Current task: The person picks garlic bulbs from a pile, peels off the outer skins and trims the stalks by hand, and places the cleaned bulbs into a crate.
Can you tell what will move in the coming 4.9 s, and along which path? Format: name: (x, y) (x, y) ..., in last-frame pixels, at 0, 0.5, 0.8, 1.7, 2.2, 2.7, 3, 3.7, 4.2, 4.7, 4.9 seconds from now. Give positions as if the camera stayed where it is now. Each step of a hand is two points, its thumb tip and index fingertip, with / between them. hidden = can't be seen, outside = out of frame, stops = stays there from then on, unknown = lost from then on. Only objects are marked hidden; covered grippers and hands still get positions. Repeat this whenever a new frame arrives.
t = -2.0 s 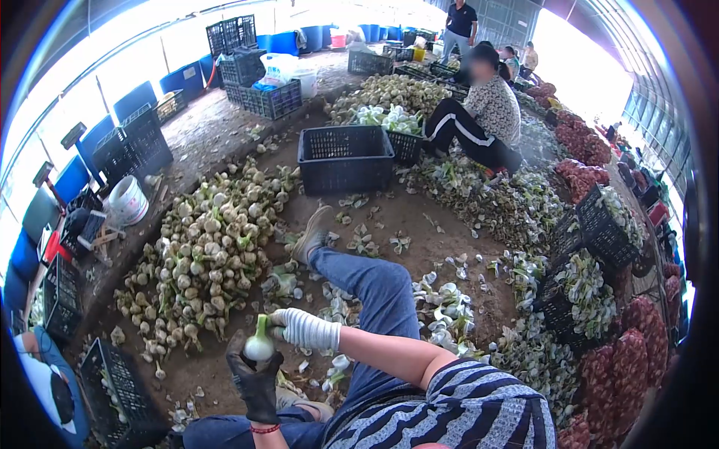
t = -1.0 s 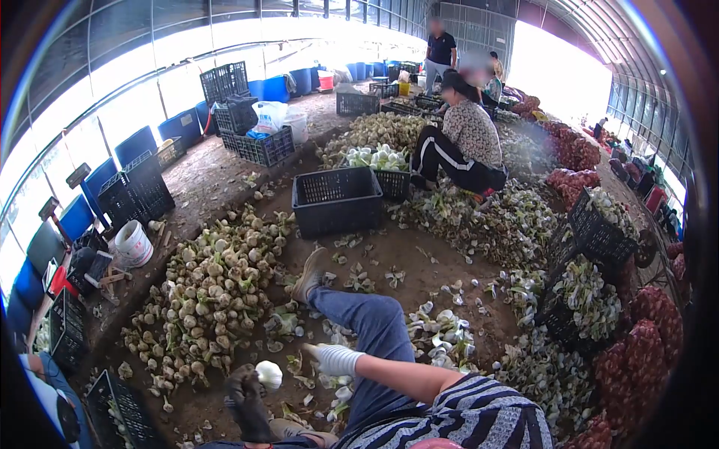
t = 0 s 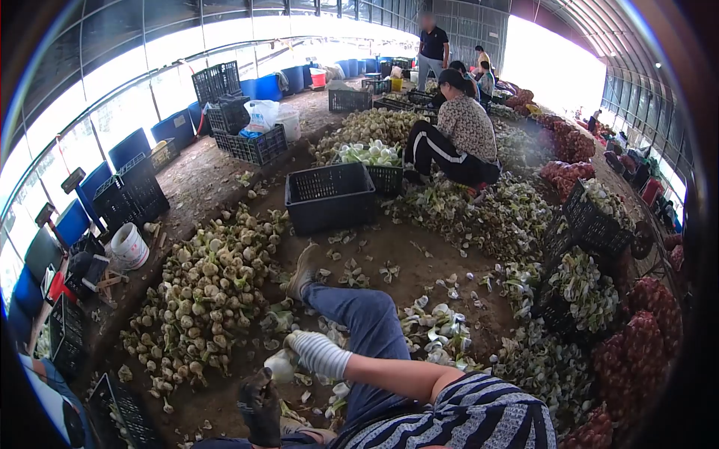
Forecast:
garlic bulb with stalk: (279, 368) (245, 354) (243, 356) hidden hidden hidden hidden hidden hidden hidden hidden
garlic bulb with stalk: hidden hidden hidden hidden (213, 348) (223, 376) (238, 381) (245, 385) (253, 386) (245, 376) (243, 375)
small green-handled knife: hidden (298, 346) (265, 352) hidden hidden hidden hidden hidden hidden (264, 375) (265, 380)
left hand: (274, 383)/(268, 375) (242, 372)/(231, 373) (247, 372)/(241, 368) (159, 413)/(145, 405) (192, 385)/(188, 378) (235, 378)/(214, 373) (257, 382)/(221, 373) (226, 380)/(247, 370) (231, 388)/(238, 385) (246, 387)/(237, 379) (249, 390)/(241, 381)
right hand: (292, 350)/(292, 347) (290, 347)/(279, 337) (258, 349)/(251, 339) (244, 360)/(241, 351) (213, 350)/(209, 340) (234, 368)/(229, 362) (232, 365)/(234, 368) (252, 372)/(246, 375) (276, 361)/(274, 361) (262, 373)/(252, 363) (266, 377)/(257, 367)

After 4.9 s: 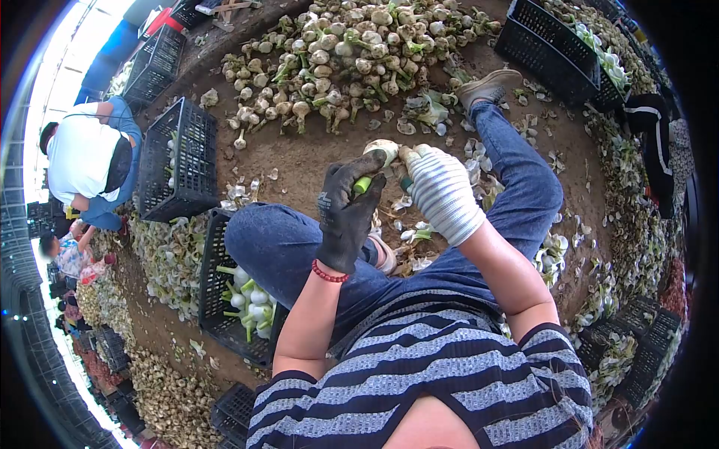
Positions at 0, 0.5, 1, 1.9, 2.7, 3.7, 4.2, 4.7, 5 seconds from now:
garlic bulb with stalk: (381, 155) (393, 163) (435, 144) (369, 159) hidden hidden hidden hidden hidden
garlic bulb with stalk: hidden hidden hidden hidden hidden (394, 163) (390, 177) (395, 167) (408, 165)
small green-handled knife: (403, 177) (418, 170) (431, 165) hidden hidden hidden hidden hidden hidden
left hand: (379, 181)/(377, 163) (364, 185)/(358, 170) (357, 143)/(357, 145) (381, 140)/(383, 140) (236, 247)/(228, 243) (416, 185)/(373, 145) (419, 197)/(376, 161) (370, 153)/(399, 159) (417, 162)/(402, 150)
right hand: (407, 175)/(405, 154) (447, 170)/(446, 153) (431, 161)/(432, 124) (388, 128)/(383, 133) (364, 98)/(372, 91) (432, 145)/(398, 142) (403, 174)/(392, 157) (426, 169)/(412, 162) (434, 160)/(432, 154)

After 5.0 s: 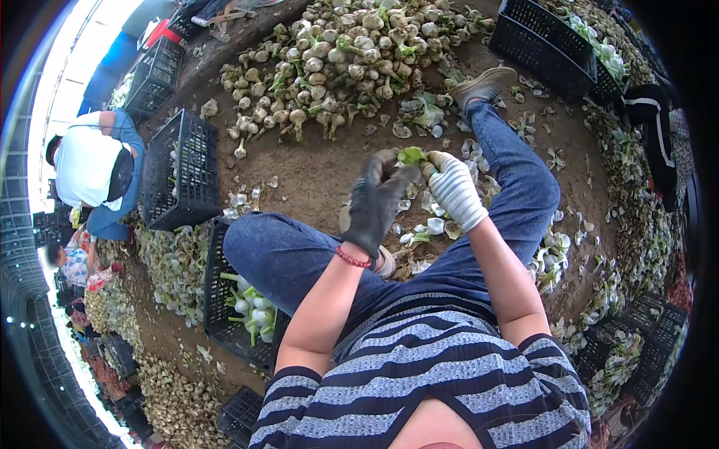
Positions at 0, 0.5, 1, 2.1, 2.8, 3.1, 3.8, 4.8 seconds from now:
garlic bulb with stalk: (398, 171) (384, 174) (388, 175) (385, 167) (337, 173) (159, 147) hidden hidden
small green-handled knife: hidden hidden (410, 182) (411, 188) (366, 168) hidden hidden hidden
left hand: (405, 167)/(390, 155) (369, 171)/(369, 161) (383, 195)/(374, 187) (378, 189)/(367, 175) (321, 176)/(308, 163) (174, 161)/(168, 154) (307, 109)/(312, 106) (392, 174)/(354, 148)
right hand: (423, 163)/(421, 158) (437, 177)/(435, 167) (408, 165)/(412, 157) (410, 174)/(417, 163) (367, 164)/(350, 152) (382, 178)/(380, 171) (362, 59)/(370, 46) (385, 146)/(375, 136)

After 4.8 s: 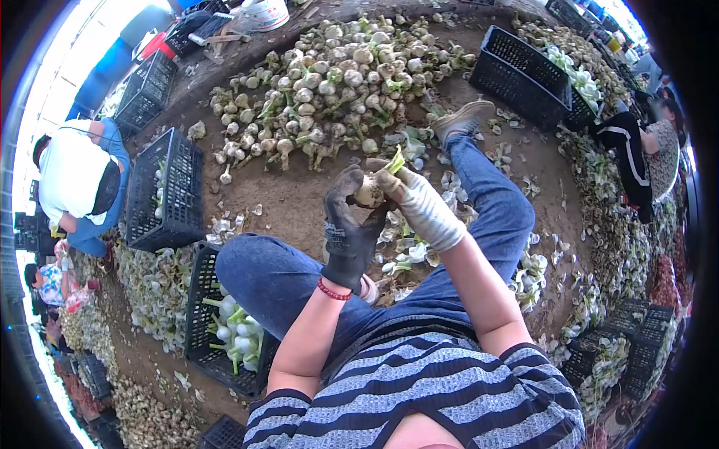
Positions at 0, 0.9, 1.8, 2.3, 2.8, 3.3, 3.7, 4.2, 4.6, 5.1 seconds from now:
garlic bulb with stalk: (371, 190) (392, 195) (379, 216) (373, 206) (366, 211) (172, 147) hidden hidden hidden hidden
garlic bulb with stalk: (370, 146) (370, 146) (370, 146) (370, 146) (370, 146) (370, 146) (365, 152) (349, 190) (358, 203) (361, 206)
small green-handled knife: hidden hidden hidden (393, 222) (427, 216) hidden hidden hidden hidden hidden
left hand: (385, 203)/(352, 177) (371, 191)/(367, 185) (358, 211)/(363, 209) (374, 229)/(367, 213) (349, 225)/(342, 215) (170, 174)/(166, 170) (314, 165)/(310, 155) (369, 198)/(343, 168) (381, 214)/(356, 182) (384, 213)/(359, 183)
right hand: (382, 176)/(370, 168) (411, 204)/(404, 200) (415, 211)/(411, 201) (393, 213)/(393, 198) (423, 208)/(417, 193) (379, 168)/(376, 160) (369, 148)/(369, 144) (371, 168)/(356, 178) (365, 186)/(362, 185) (372, 194)/(366, 190)

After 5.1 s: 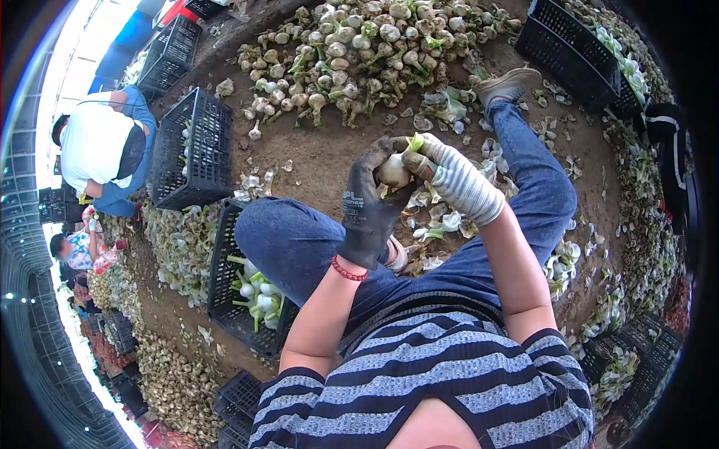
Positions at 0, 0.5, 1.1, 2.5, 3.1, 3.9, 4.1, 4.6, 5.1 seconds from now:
garlic bulb with stalk: (393, 171) (396, 171) (404, 180) (392, 172) (260, 139) hidden hidden hidden hidden
garlic bulb with stalk: hidden hidden hidden hidden hidden (383, 29) (383, 29) (384, 30) (359, 122)
small green-handled knife: hidden hidden (449, 184) (435, 174) (418, 166) hidden hidden hidden hidden
left hand: (418, 181)/(391, 146) (411, 180)/(387, 152) (387, 172)/(385, 162) (380, 193)/(384, 189) (248, 155)/(237, 150) (338, 126)/(344, 107) (334, 120)/(340, 104) (327, 110)/(325, 92) (375, 138)/(340, 104)
right hand: (405, 158)/(399, 153) (419, 166)/(409, 155) (441, 180)/(437, 171) (420, 164)/(423, 150) (410, 164)/(406, 156) (385, 103)/(387, 93) (379, 57)/(376, 50) (374, 50)/(374, 43) (405, 82)/(387, 80)

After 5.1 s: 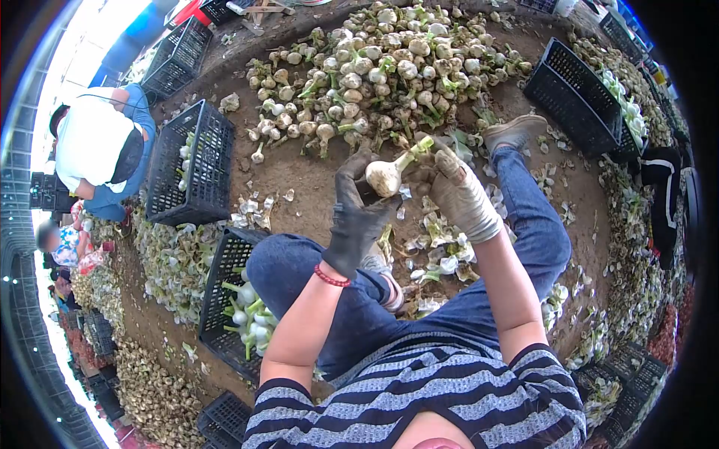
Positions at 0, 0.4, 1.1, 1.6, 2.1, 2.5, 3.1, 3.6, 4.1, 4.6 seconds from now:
garlic bulb with stalk: (383, 177) (380, 205) (400, 229) (436, 206) (425, 232) (424, 227) (376, 209) (380, 203) (392, 220) (399, 255)
garlic bulb with stalk: hidden hidden hidden hidden hidden hidden hidden hidden (393, 181) (407, 228)
small green-handled knife: hidden hidden hidden hidden (463, 240) (456, 225) (414, 191) (412, 198) (410, 207) (424, 221)
left hand: (400, 198)/(367, 156) (400, 223)/(355, 187) (422, 246)/(389, 206) (423, 217)/(417, 205) (413, 234)/(410, 225) (412, 248)/(408, 235) (366, 190)/(374, 181) (372, 188)/(383, 187) (393, 191)/(397, 183) (417, 245)/(404, 207)
right hand: (441, 149)/(419, 141) (434, 233)/(438, 216) (426, 225)/(415, 213) (453, 230)/(443, 217) (460, 230)/(463, 212) (454, 215)/(462, 209) (405, 185)/(397, 177) (394, 107)/(416, 116) (402, 198)/(404, 166) (418, 210)/(410, 200)

